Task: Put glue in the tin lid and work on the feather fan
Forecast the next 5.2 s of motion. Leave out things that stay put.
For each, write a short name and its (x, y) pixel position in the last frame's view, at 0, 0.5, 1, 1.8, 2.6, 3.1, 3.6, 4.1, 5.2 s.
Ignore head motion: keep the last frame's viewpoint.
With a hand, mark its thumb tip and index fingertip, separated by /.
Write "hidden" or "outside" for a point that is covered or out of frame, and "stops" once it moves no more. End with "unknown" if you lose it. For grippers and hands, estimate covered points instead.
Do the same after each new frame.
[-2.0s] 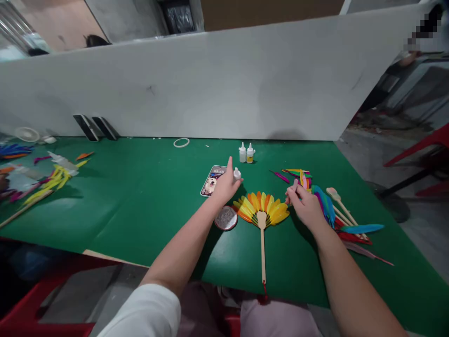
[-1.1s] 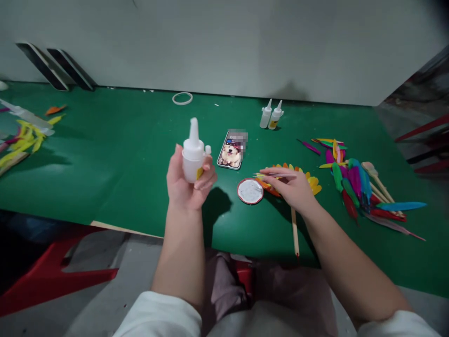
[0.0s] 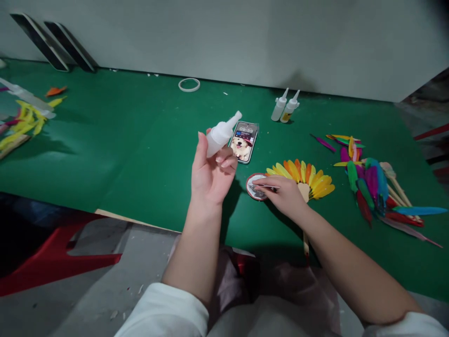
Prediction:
white glue bottle with yellow label: (220, 137) (220, 135) (218, 137) (212, 134) (190, 121) (225, 135) (206, 152) (240, 148) (248, 150)
pink tweezers: (267, 187) (266, 186) (265, 186) (264, 186) (301, 166) (308, 163) (309, 163) (310, 164) (316, 167)
left hand: (198, 132)/(214, 132) (201, 133)/(210, 125) (201, 134)/(210, 129) (205, 140)/(202, 125) (114, 84)/(193, 107) (216, 105)/(231, 127) (191, 125)/(221, 137) (228, 119)/(245, 144) (239, 123)/(254, 151)
right hand: (257, 188)/(252, 185) (256, 187)/(251, 185) (256, 187)/(251, 185) (255, 186)/(250, 186) (287, 166)/(284, 164) (295, 163)/(290, 161) (296, 162)/(291, 160) (297, 163)/(294, 160) (305, 168)/(297, 165)

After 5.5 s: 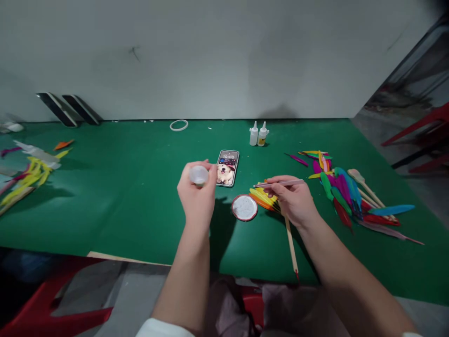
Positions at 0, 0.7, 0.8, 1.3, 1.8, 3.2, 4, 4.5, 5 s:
white glue bottle with yellow label: (199, 176) (185, 180) (187, 174) (210, 181) (219, 185) (220, 174) (212, 176) (215, 174) (220, 172)
left hand: (219, 166)/(213, 170) (207, 166)/(200, 170) (203, 166)/(197, 159) (227, 178)/(208, 171) (223, 168)/(229, 176) (213, 162)/(217, 161) (205, 164)/(216, 168) (207, 163)/(225, 157) (213, 164)/(215, 149)

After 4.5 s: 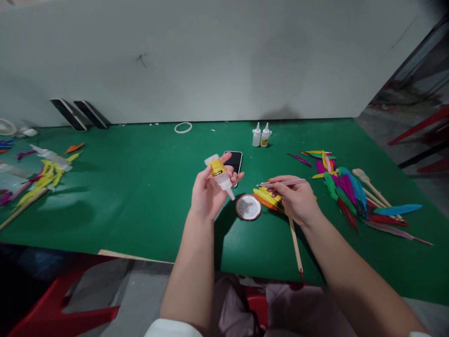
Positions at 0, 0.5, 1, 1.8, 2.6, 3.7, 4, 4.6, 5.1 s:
left hand: (212, 164)/(229, 158) (218, 164)/(219, 150) (218, 165)/(217, 161) (217, 168)/(220, 164) (204, 160)/(221, 170) (203, 159)/(219, 170) (207, 159)/(220, 169) (235, 170)/(227, 173) (231, 174)/(226, 162)

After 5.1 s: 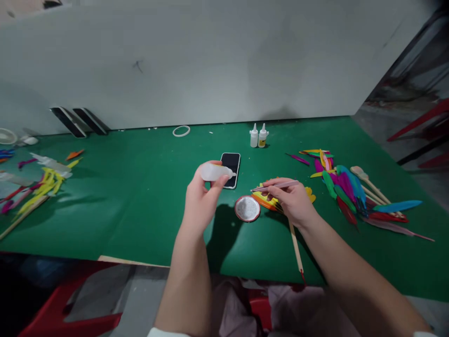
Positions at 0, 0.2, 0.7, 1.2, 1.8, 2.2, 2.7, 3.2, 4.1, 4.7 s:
white glue bottle with yellow label: (215, 173) (220, 176) (218, 184) (211, 183) (216, 179) (216, 178) (219, 175) (215, 178) (217, 180) (220, 174)
left hand: (227, 176)/(222, 164) (228, 177)/(223, 172) (223, 171)/(220, 190) (205, 167)/(205, 190) (202, 166)/(210, 181) (204, 164)/(211, 183) (209, 162)/(225, 170) (220, 164)/(221, 169) (221, 169)/(225, 170) (231, 172)/(220, 166)
right hand: (266, 188)/(264, 185) (266, 187)/(263, 185) (265, 188)/(264, 187) (265, 189)/(263, 187) (260, 195)/(258, 193) (261, 193)/(258, 191) (263, 190)/(260, 189) stops

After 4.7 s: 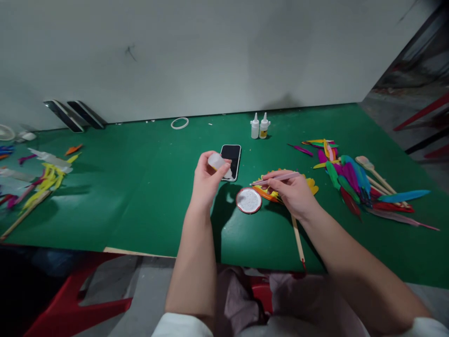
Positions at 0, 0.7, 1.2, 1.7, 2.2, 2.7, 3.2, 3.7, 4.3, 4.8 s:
white glue bottle with yellow label: (220, 166) (212, 175) (209, 171) (212, 170) (217, 170) stops
left hand: (231, 164)/(220, 157) (205, 156)/(223, 164) (196, 153)/(218, 160) (197, 152)/(219, 157) (202, 152)/(225, 161) (204, 152)/(223, 164) (207, 152)/(225, 166) stops

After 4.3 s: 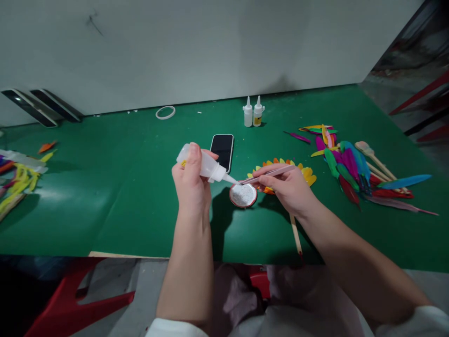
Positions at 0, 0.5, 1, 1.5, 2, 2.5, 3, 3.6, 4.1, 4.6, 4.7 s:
left hand: (192, 141)/(215, 158) (189, 142)/(214, 158) (193, 142)/(213, 155) (192, 143)/(212, 155) (189, 142)/(210, 155) (177, 142)/(207, 158) (175, 149)/(209, 163) (208, 150)/(211, 165) (192, 143)/(208, 160) stops

